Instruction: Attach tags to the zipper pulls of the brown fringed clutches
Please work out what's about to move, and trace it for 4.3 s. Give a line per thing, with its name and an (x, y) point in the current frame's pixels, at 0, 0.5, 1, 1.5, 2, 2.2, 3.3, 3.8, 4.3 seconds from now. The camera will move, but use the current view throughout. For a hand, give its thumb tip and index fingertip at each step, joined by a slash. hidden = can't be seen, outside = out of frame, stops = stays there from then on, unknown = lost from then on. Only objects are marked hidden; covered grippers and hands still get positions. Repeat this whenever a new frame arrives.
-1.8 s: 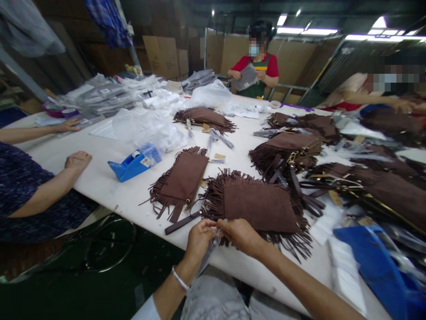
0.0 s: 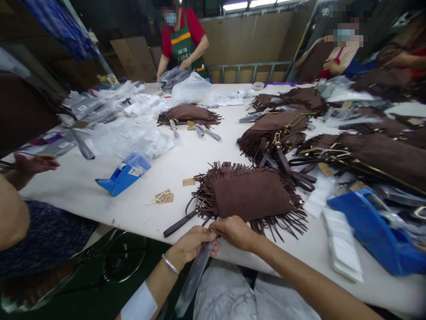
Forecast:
brown fringed clutch: (249, 196) (249, 196) (249, 196) (249, 196) (249, 196) (249, 196) hidden (283, 171) hidden
clear plastic sleeve: (196, 274) (209, 266) (208, 269) (207, 267) (208, 265) (205, 266) hidden hidden hidden
right hand: (219, 231)/(214, 232) (221, 228)/(212, 223) (221, 232)/(214, 231) (228, 235)/(212, 224) (235, 240)/(225, 236) (238, 236)/(228, 231) unknown

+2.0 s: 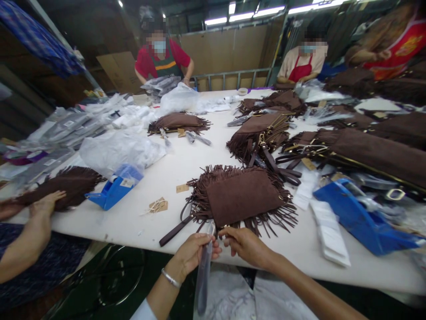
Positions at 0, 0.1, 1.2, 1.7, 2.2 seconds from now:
brown fringed clutch: (241, 195) (241, 195) hidden (269, 169) hidden

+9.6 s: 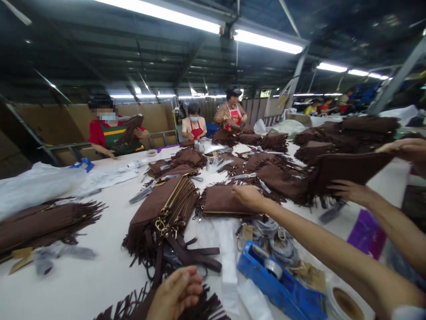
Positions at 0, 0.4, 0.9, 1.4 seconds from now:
left hand: (189, 278)/(193, 276) (223, 238)/(225, 240) (223, 236)/(225, 235) (225, 240)/(222, 236)
right hand: (234, 197)/(235, 193) (235, 193)/(233, 193) (230, 219)/(222, 197) (234, 204)/(224, 194)

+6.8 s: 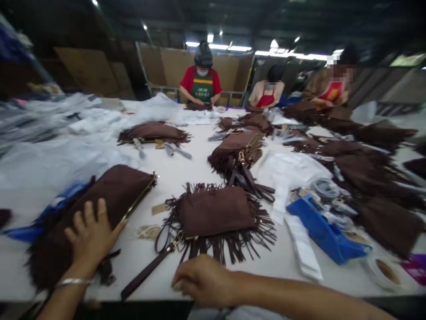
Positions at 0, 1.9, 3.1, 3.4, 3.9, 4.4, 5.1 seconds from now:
brown fringed clutch: (216, 212) (225, 222) stops
clear plastic sleeve: hidden hidden hidden (316, 267) (323, 290) (264, 302) outside
left hand: (122, 223)/(100, 206) (214, 264)/(208, 266) (309, 259)/(315, 249) (306, 259)/(313, 246) (309, 250)/(310, 244) (261, 303)/(257, 309) outside
right hand: (178, 285)/(172, 290) (256, 250)/(251, 247) (322, 256)/(327, 267) (327, 261)/(323, 264) (342, 294)/(341, 300) (275, 289)/(275, 291) (214, 272)/(217, 281)

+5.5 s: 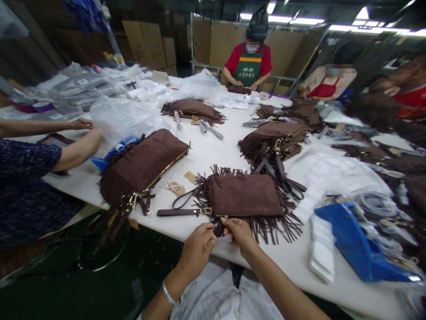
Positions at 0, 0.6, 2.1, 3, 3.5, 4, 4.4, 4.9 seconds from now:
clear plastic sleeve: (216, 240) (223, 247) (203, 258) (208, 261) (214, 257) (216, 255) (218, 251) (220, 249)
left hand: (214, 240)/(218, 246) (220, 245)/(216, 254) (201, 257)/(198, 265) (209, 248)/(210, 258) (221, 240)/(221, 248) (220, 233)/(222, 243) (218, 230)/(221, 238) (222, 227)/(223, 235)
right hand: (223, 218)/(227, 230) (221, 223)/(225, 234) (215, 231)/(216, 233) (215, 233)/(217, 236) (224, 217)/(225, 235) (226, 225)/(229, 233) (227, 224)/(228, 235) (227, 231)/(229, 239)

